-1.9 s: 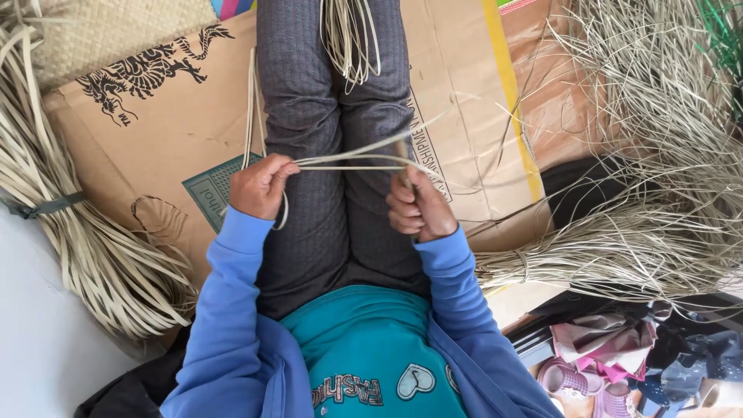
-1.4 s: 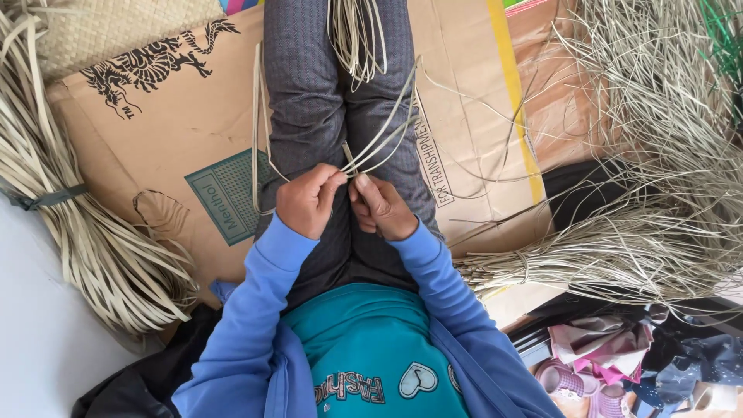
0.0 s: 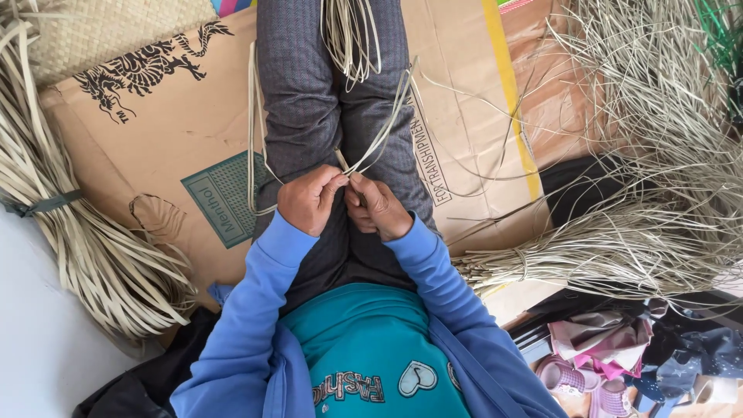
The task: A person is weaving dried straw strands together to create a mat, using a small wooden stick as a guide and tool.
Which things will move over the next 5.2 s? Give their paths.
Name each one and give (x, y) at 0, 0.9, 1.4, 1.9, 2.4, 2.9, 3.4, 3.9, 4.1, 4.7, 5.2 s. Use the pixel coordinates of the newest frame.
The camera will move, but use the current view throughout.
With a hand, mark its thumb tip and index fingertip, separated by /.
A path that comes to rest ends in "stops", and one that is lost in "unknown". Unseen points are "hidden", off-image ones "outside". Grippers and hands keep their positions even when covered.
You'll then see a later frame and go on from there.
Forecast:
small flat wooden stick: (348, 172) (354, 167) (428, 158) (337, 174) (346, 171) (371, 166) (376, 166) (347, 166) (345, 169) (349, 165) (394, 168)
few loose dried straw strands: (345, 174) (346, 174) (274, 161) (333, 183) (336, 190) (320, 195) (185, 219) (309, 181) (322, 185) (342, 176) (317, 173)
left hand: (345, 176)/(341, 184) (345, 178)/(343, 185) (270, 160)/(269, 169) (326, 185)/(321, 194) (333, 191)/(326, 198) (317, 194)/(310, 204) (137, 206)/(154, 205) (288, 181)/(304, 156) (331, 190)/(336, 175) (348, 176)/(347, 175) (313, 170)/(314, 177)
right hand: (352, 171)/(354, 203) (357, 168)/(350, 198) (433, 156)/(426, 184) (344, 184)/(337, 202) (352, 176)/(348, 204) (377, 159)/(371, 197) (383, 171)/(377, 200) (353, 170)/(347, 194) (348, 176)/(348, 194) (357, 172)/(348, 196) (403, 165)/(399, 197)

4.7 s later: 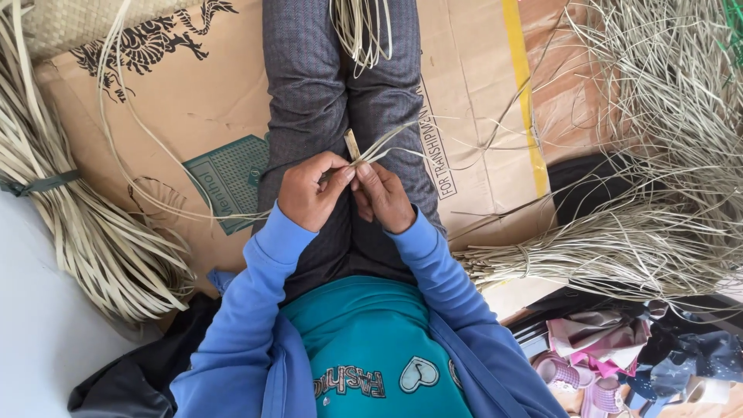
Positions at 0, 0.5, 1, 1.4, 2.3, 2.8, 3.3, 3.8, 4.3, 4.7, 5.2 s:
small flat wooden stick: (355, 156) (401, 161) (432, 157) (365, 162) (374, 167) (369, 172) (442, 163) (355, 174) (368, 182) (473, 169) (349, 170)
few loose dried straw strands: (347, 167) (321, 163) (329, 165) (356, 176) (358, 176) (351, 182) (286, 164) (354, 188) (351, 198) (286, 164) (349, 184)
left hand: (353, 167)/(352, 166) (317, 160)/(318, 167) (327, 166)/(327, 170) (358, 175)/(359, 177) (358, 177)/(360, 180) (348, 180)/(349, 186) (275, 162)/(276, 168) (352, 189)/(352, 198) (349, 192)/(344, 204) (277, 159)/(275, 168) (346, 183)/(344, 194)
right hand: (363, 163)/(353, 187) (411, 158)/(405, 191) (439, 154)/(418, 169) (366, 171)/(360, 188) (380, 161)/(363, 181) (377, 171)/(375, 202) (454, 160)/(446, 192) (364, 184)/(358, 204) (374, 183)/(380, 213) (483, 168)/(469, 202) (354, 185)/(357, 208)

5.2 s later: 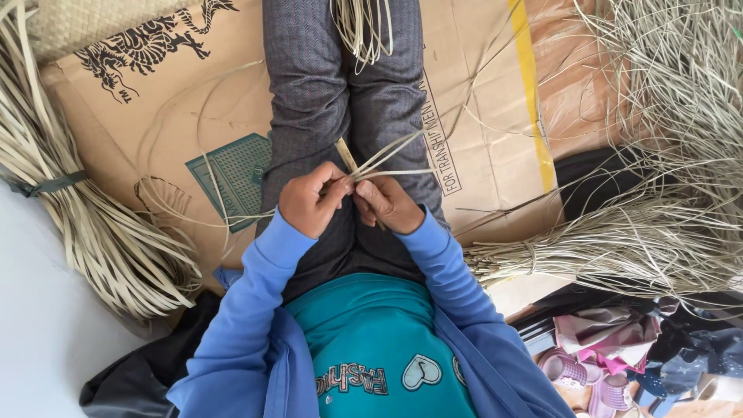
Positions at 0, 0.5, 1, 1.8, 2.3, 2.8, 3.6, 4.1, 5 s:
small flat wooden stick: (351, 165) (360, 169) (454, 148) (366, 159) (367, 164) (449, 154) (363, 164) (368, 175) (347, 169)
few loose dried straw strands: (351, 179) (352, 176) (293, 159) (356, 177) (354, 179) (298, 159) (356, 186) (346, 191) (349, 181)
left hand: (348, 178)/(346, 190) (348, 174)/(347, 187) (288, 159)/(288, 169) (352, 179)/(352, 190) (350, 179)/(350, 190) (293, 160)/(289, 168) (353, 185)/(351, 200) (340, 186)/(335, 199) (343, 181)/(341, 191)
right hand: (356, 180)/(359, 203) (364, 167)/(357, 196) (466, 147)/(458, 181) (367, 168)/(362, 184) (370, 169)/(367, 193) (454, 156)/(447, 185) (364, 179)/(359, 184) (375, 177)/(377, 207) (354, 177)/(352, 204)

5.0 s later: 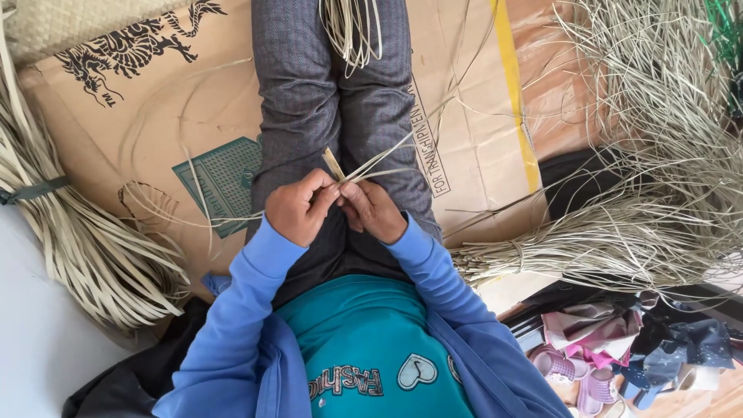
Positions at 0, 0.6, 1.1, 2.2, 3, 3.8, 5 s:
small flat wooden stick: (338, 173) (370, 165) (379, 162) (347, 172) (389, 186) (375, 173) (367, 176)
few loose dried straw strands: (340, 185) (318, 197) (199, 174) (341, 188) (350, 191) (354, 199) (352, 204)
left hand: (334, 185)/(332, 195) (311, 195)/(304, 206) (186, 173)/(182, 175) (341, 191)/(339, 191) (347, 196)/(348, 196) (353, 202)/(345, 206) (355, 206)/(343, 212)
right hand: (344, 181)/(343, 208) (379, 164)/(374, 199) (388, 168)/(383, 196) (342, 184)/(346, 190) (381, 183)/(359, 178) (354, 177)/(375, 189) (346, 171)/(356, 200)

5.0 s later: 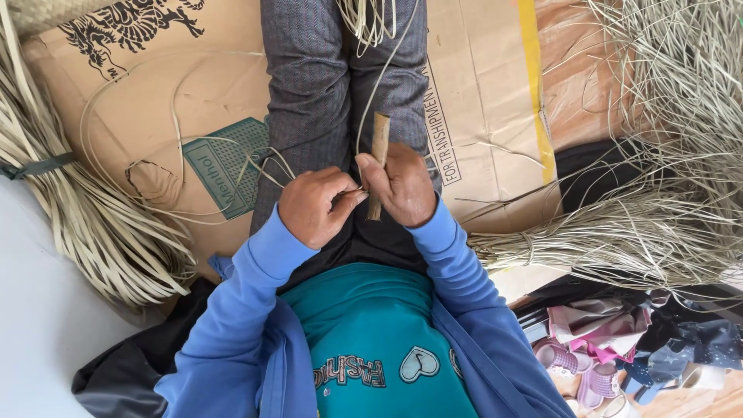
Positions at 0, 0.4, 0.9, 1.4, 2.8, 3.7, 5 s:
small flat wooden stick: (378, 163) (371, 144) (477, 107) (380, 168) (592, 146) (446, 100) (491, 170)
few loose dried straw strands: (362, 192) (364, 197) (340, 224) (370, 203) (325, 194) (334, 242) (330, 159)
left hand: (364, 193)/(352, 199) (364, 202)/(351, 210) (346, 223)/(333, 238) (373, 205)/(360, 213) (327, 191)/(318, 210) (354, 246)/(338, 257) (331, 155)/(321, 175)
right hand: (357, 157)/(367, 187) (357, 152)/(380, 173) (462, 102)/(470, 128) (359, 176)/(359, 183) (608, 133)/(544, 115) (431, 95)/(444, 126) (513, 136)/(469, 171)

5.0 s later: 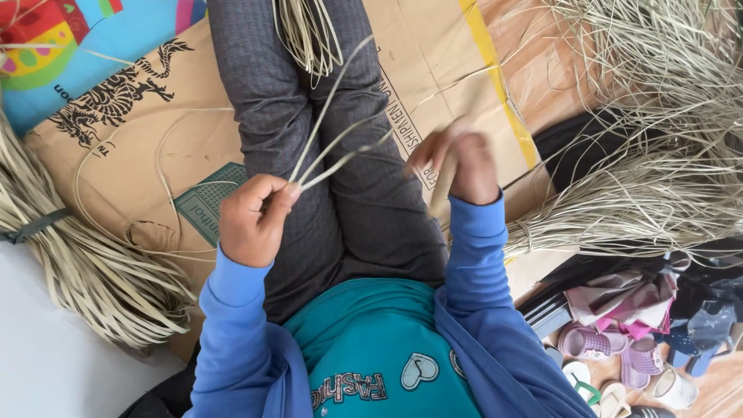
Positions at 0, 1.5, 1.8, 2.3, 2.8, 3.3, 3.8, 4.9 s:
small flat wooden stick: (448, 168) (334, 188) (384, 169) (332, 171) (327, 183) (412, 171) (340, 175) (349, 171)
few loose dried straw strands: (295, 188) (338, 199) (294, 192) (328, 192) (331, 193) (263, 182) (303, 179) (319, 180)
left hand: (295, 185)/(290, 204) (335, 198)/(330, 211) (290, 188)/(293, 197) (326, 195)/(324, 206) (333, 196)/(327, 207) (262, 176)/(262, 185) (297, 178)/(300, 185) (310, 180)/(313, 183)
right hand: (460, 133)/(428, 174) (345, 191)/(353, 216) (390, 169)/(393, 200) (339, 188)/(340, 200) (338, 185)/(343, 214) (420, 168)/(417, 204) (345, 188)/(352, 189) (354, 183)/(362, 189)

